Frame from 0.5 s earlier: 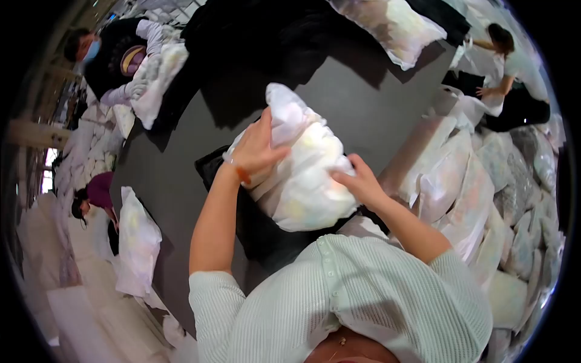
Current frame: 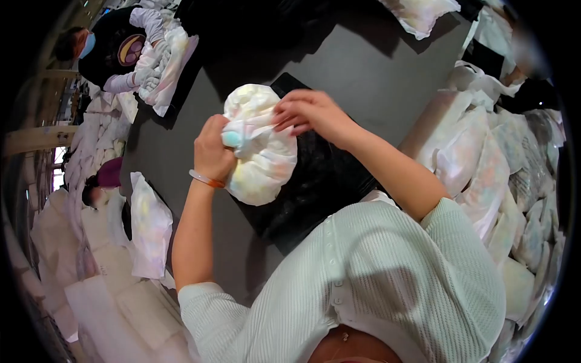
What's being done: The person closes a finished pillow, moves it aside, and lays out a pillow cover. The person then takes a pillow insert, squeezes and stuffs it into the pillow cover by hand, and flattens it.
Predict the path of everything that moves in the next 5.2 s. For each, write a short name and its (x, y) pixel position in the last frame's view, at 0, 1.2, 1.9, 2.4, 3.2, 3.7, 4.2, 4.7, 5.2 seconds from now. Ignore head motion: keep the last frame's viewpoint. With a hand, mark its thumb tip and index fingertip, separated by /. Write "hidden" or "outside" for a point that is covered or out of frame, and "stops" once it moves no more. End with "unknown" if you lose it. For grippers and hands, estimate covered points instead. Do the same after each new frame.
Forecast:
white pillow insert with pastel filling: (260, 147) (250, 156) (257, 176) (265, 173) (287, 166) (282, 161) (274, 161) (262, 163) (266, 161)
black pillow cover: (310, 177) (308, 165) (308, 159) (300, 146) (276, 151) (278, 156) (295, 153) (291, 147) (269, 160)
left hand: (235, 138)/(231, 125) (227, 152)/(227, 144) (249, 195)/(245, 189) (254, 189)/(257, 183) (281, 163)/(296, 153) (269, 153)/(280, 144) (264, 157)/(265, 148) (246, 157)/(244, 147) (273, 134)/(272, 134)
right hand: (284, 103)/(276, 111) (279, 131)/(283, 126) (271, 134)/(274, 135) (255, 123)/(251, 114) (252, 140)/(250, 125) (268, 124)/(271, 117) (270, 121)/(280, 124) (270, 118)/(273, 131) (260, 130)/(263, 117)

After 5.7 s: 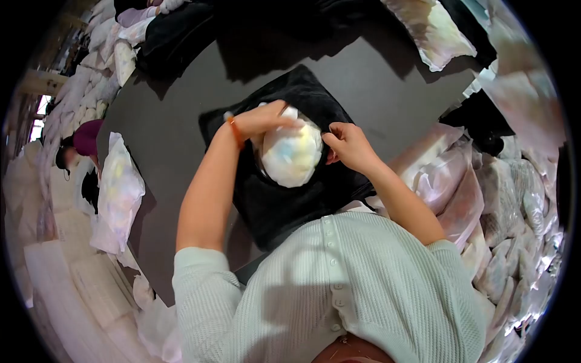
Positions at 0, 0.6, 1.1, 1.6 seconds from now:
white pillow insert with pastel filling: (290, 150) (287, 137) (285, 134) (287, 139)
black pillow cover: (304, 177) (315, 171) (290, 153) (289, 161)
left hand: (300, 129)/(289, 119) (319, 145)/(324, 121) (314, 178)/(318, 170) (293, 173)/(308, 155)
right hand: (325, 138)/(331, 147) (332, 117)/(342, 120) (307, 133)/(319, 135) (319, 127)/(328, 130)

